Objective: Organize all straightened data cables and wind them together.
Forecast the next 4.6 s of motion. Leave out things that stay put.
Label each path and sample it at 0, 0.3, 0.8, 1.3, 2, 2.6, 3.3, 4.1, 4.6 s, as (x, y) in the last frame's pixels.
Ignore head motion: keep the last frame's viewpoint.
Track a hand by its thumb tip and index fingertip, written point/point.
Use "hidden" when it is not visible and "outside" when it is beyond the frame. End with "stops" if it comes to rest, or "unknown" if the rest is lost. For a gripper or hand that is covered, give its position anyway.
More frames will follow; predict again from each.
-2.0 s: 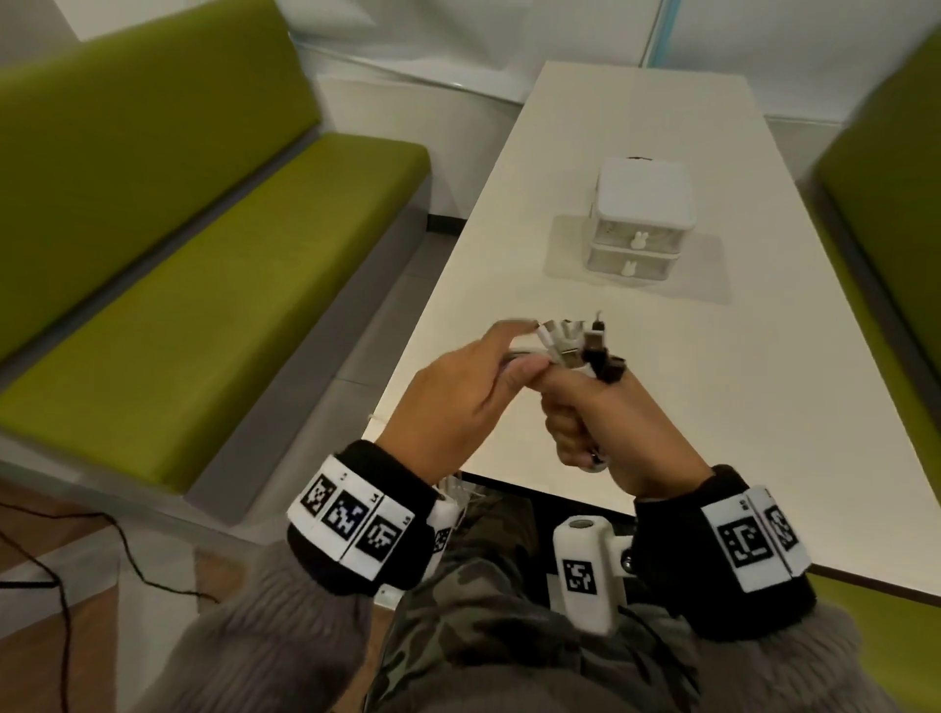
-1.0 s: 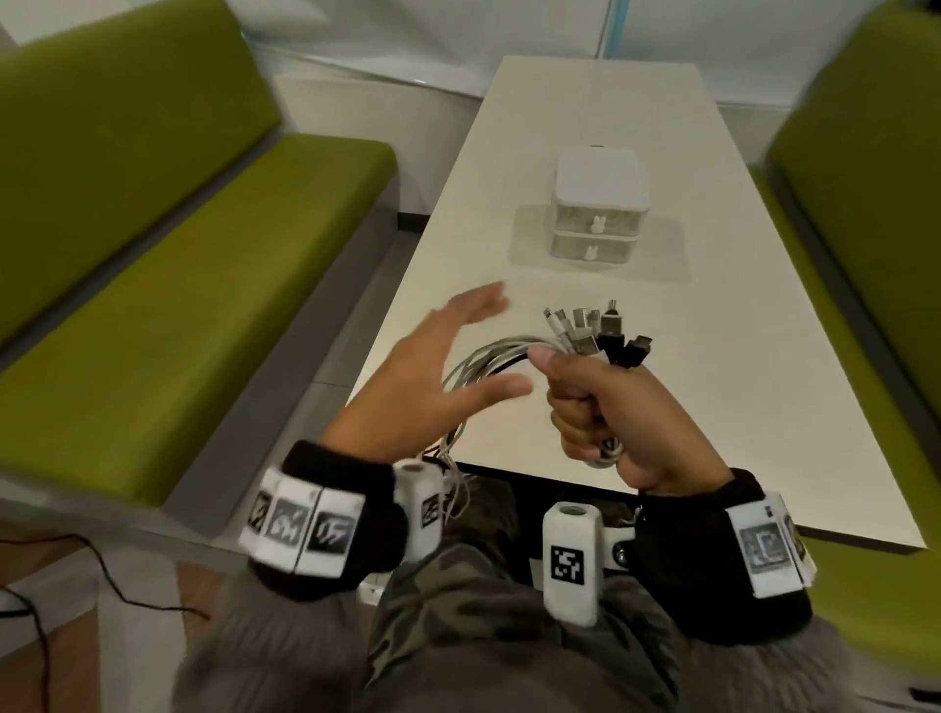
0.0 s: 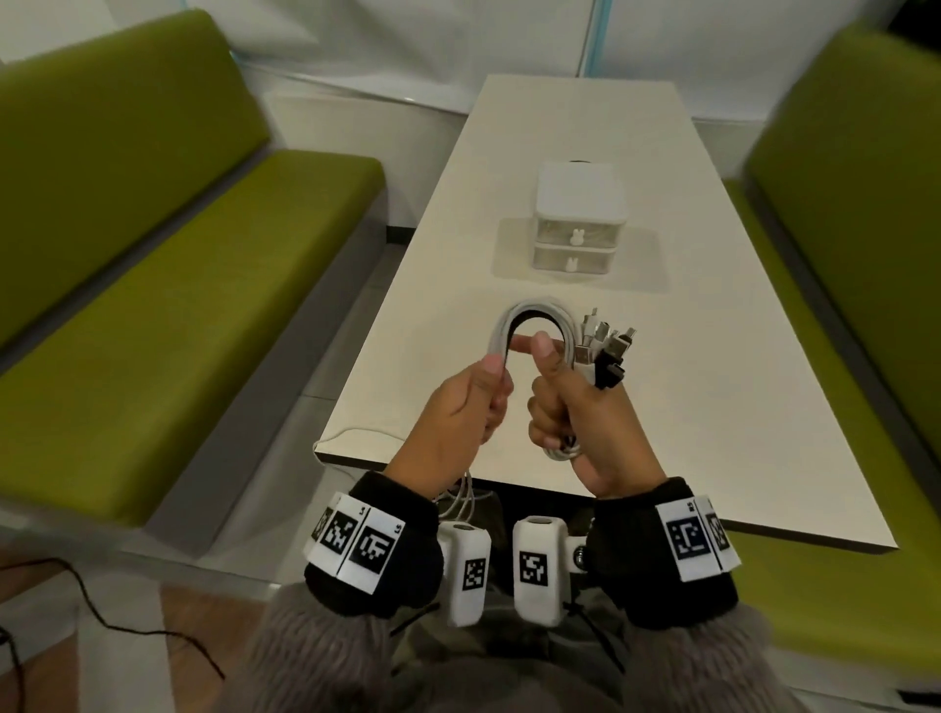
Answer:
bundle of black and white data cables: (570, 345) (579, 348) (572, 349) (625, 357) (705, 346) (688, 347) (571, 368) (508, 407) (554, 386)
left hand: (497, 353)/(505, 403) (556, 401)/(546, 446) (549, 400)/(539, 421) (567, 399)/(557, 423) (475, 490)/(465, 482) (512, 456)/(478, 482) (504, 383)/(467, 403) (520, 335)/(490, 333) (497, 320)/(517, 309)
right hand: (538, 338)/(506, 349) (536, 345)/(530, 341) (516, 355)/(520, 360) (607, 320)/(578, 350) (733, 284)/(697, 318) (683, 295)/(647, 333) (537, 350)/(545, 394) (464, 433)/(467, 430) (495, 370)/(518, 410)

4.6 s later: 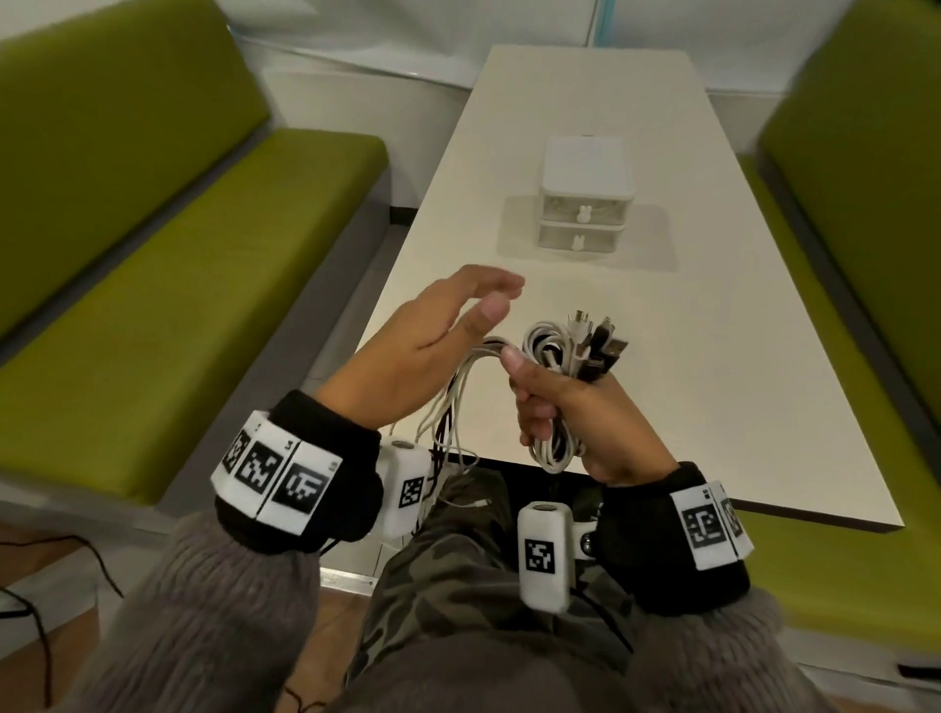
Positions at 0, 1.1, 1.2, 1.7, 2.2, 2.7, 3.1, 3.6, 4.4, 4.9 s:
bundle of black and white data cables: (559, 365) (529, 342) (566, 330) (633, 324) (632, 332) (633, 321) (650, 321) (608, 314) (608, 324) (635, 303)
left hand: (501, 297)/(521, 286) (365, 311)/(349, 317) (397, 276)/(384, 278) (591, 326)/(610, 282) (484, 317)/(473, 319) (577, 325)/(581, 284) (528, 312)/(516, 338) (562, 319)/(542, 339) (573, 350)/(563, 359) (557, 348)/(533, 352)
right hand: (499, 348)/(522, 389) (485, 321)/(488, 357) (530, 303)/(530, 337) (602, 302)/(603, 330) (604, 304)/(609, 330) (604, 298)/(606, 325) (633, 288)/(625, 315) (582, 288)/(578, 317) (574, 317)/(565, 319) (601, 275)/(614, 289)

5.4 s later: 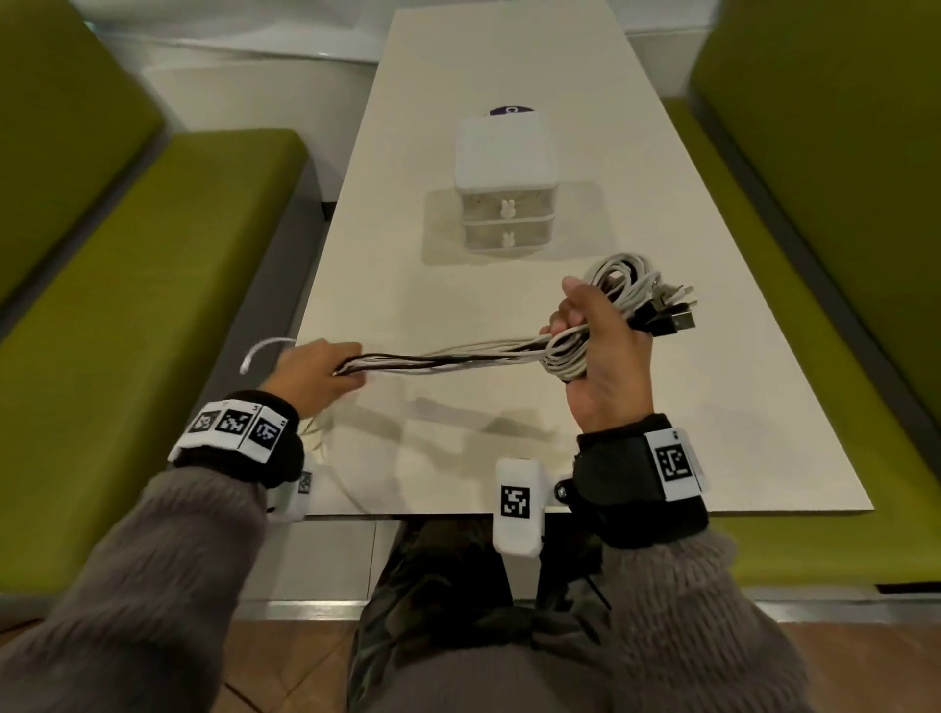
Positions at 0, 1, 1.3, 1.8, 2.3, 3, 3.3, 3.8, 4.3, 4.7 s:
bundle of black and white data cables: (610, 306) (601, 313) (571, 319) (492, 368) (501, 362) (503, 354) (538, 338) (538, 330) (474, 349) (474, 345)
left hand: (368, 376)/(357, 379) (427, 392)/(431, 401) (430, 385)/(408, 402) (450, 366)/(426, 373) (467, 374)/(445, 357) (460, 411)/(449, 281) (423, 364)/(424, 370) (434, 332)/(434, 367) (450, 376)/(452, 366) (444, 394)/(444, 378)
right hand: (561, 285)/(590, 306) (555, 290)/(576, 308) (517, 325)/(554, 332) (440, 391)/(474, 387) (470, 385)/(467, 382) (476, 380)/(470, 368) (509, 362)/(516, 359) (483, 330)/(500, 311) (428, 351)/(442, 343) (433, 355)/(436, 351)

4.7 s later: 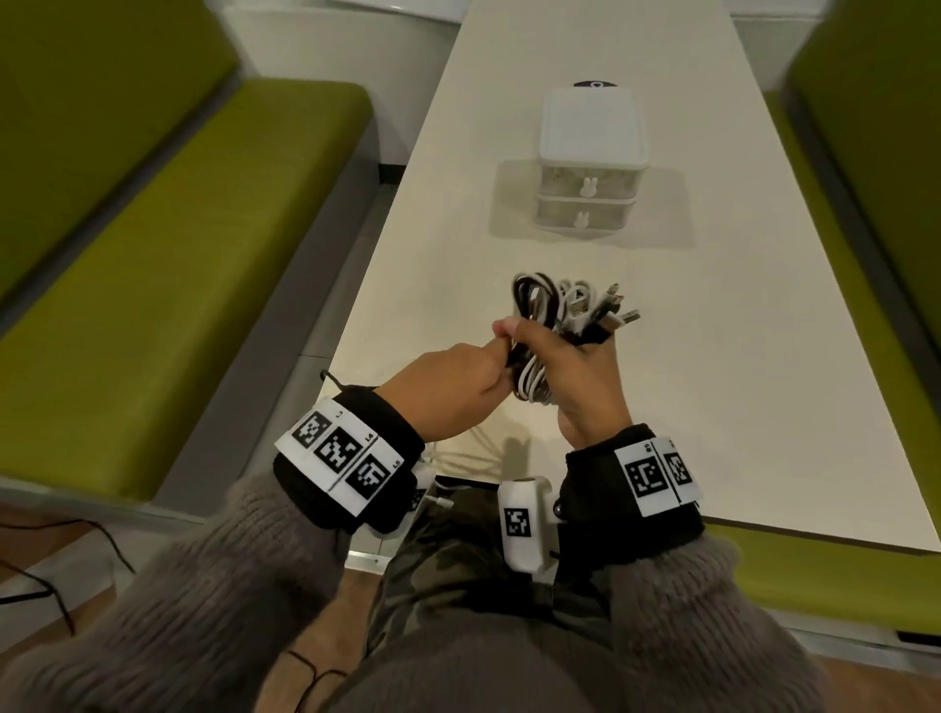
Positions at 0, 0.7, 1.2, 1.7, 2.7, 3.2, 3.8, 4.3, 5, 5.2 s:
bundle of black and white data cables: (547, 320) (576, 312) (583, 305) (535, 309) (468, 349) (447, 357) (480, 347) (481, 346) (516, 319) (532, 317)
left hand: (510, 365)/(508, 350) (396, 396)/(405, 384) (375, 339)/(410, 327) (433, 295)/(475, 316) (361, 263)/(383, 301) (355, 263)/(382, 297) (403, 260)/(403, 273) (403, 264)/(402, 303) (394, 237)/(410, 242) (333, 245)/(326, 271)
right hand: (506, 325)/(509, 321) (539, 294)/(544, 295) (550, 276)/(565, 277) (498, 293)/(493, 302) (412, 357)/(441, 350) (420, 392)/(445, 347) (453, 372)/(474, 354) (435, 362)/(441, 334) (479, 333)/(496, 320) (496, 334)/(509, 325)

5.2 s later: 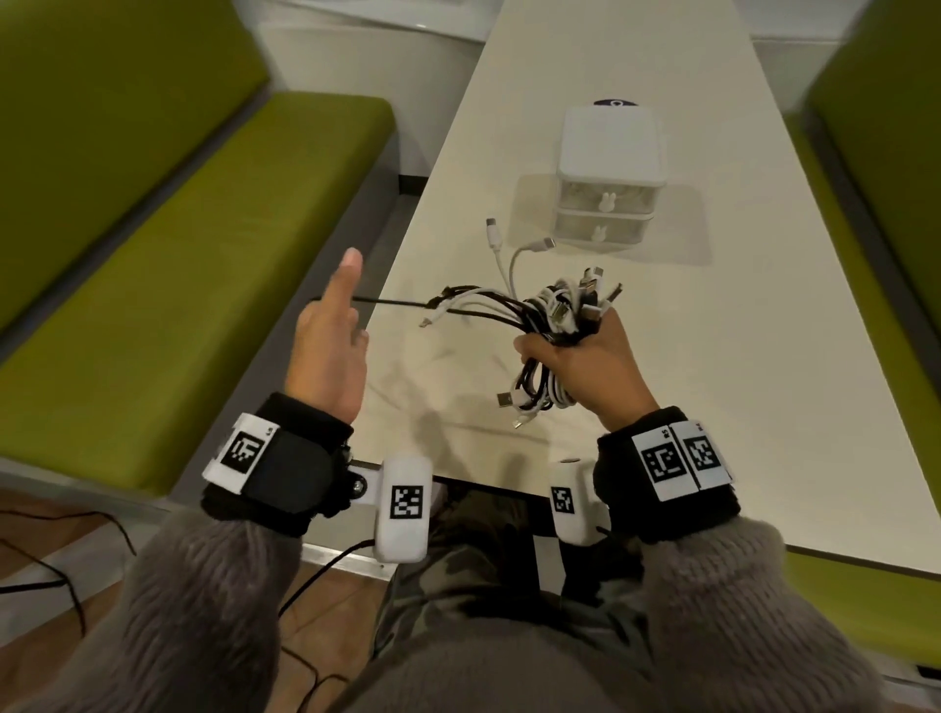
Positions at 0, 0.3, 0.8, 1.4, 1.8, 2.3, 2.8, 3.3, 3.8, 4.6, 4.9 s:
bundle of black and white data cables: (550, 326) (558, 313) (544, 317) (558, 311) (533, 317) (550, 314) (676, 295) (577, 325) (544, 331) (507, 351) (506, 359)
left hand: (362, 251)/(352, 276) (399, 279)/(394, 331) (490, 342)/(489, 321) (484, 282)/(523, 259) (477, 273)/(518, 266) (512, 273)/(492, 243) (446, 373)/(432, 409) (465, 281)/(475, 290) (487, 292)/(504, 310) (547, 345)/(487, 305) (545, 345)/(487, 314)
right hand: (514, 342)/(527, 333) (527, 326)/(537, 322) (502, 334)/(504, 314) (514, 309)/(531, 292) (486, 323)/(504, 299) (506, 307)/(517, 291) (637, 278)/(646, 269) (533, 335)/(549, 323) (506, 334)/(515, 318) (525, 276)/(467, 313) (531, 279)/(471, 317)

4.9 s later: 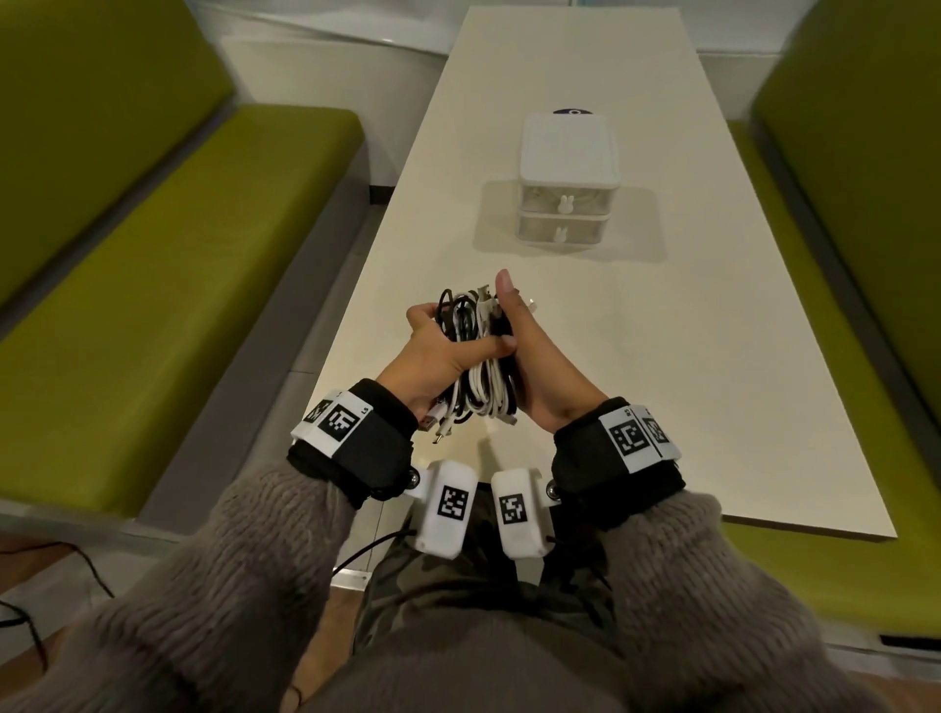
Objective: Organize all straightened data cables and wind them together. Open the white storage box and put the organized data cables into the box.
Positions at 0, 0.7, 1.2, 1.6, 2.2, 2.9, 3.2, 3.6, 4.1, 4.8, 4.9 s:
bundle of black and white data cables: (473, 353) (463, 326) (471, 296) (494, 254) (554, 249) (550, 245) (541, 243) (534, 239) (486, 262) (538, 381) (540, 382)
white storage box with drawers: (568, 178) (570, 157) (566, 198) (564, 268) (569, 270) (567, 270) (563, 267) (562, 264) (561, 283) stops
clear plastic drawer: (562, 231) hidden hidden hidden (559, 340) (554, 360) (544, 384) (546, 383) (521, 394) (534, 427) (535, 428)
left hand: (509, 337)/(454, 311) (489, 308)/(451, 290) (489, 274)/(454, 265) (524, 253)/(476, 201) (543, 287)/(556, 206) (532, 283)/(553, 208) (522, 280)/(548, 208) (518, 281)/(543, 207) (512, 274)/(494, 204) (560, 397)/(541, 339) (564, 395)/(541, 337)
right hand: (491, 273)/(438, 313) (535, 207)/(553, 155) (550, 256)/(545, 209) (555, 326)/(545, 278) (566, 340)/(554, 341) (556, 388)/(542, 392) (539, 434)/(529, 439) (608, 324)/(606, 272) (548, 411)/(569, 290) (564, 415)/(573, 295) (558, 402)/(577, 298)

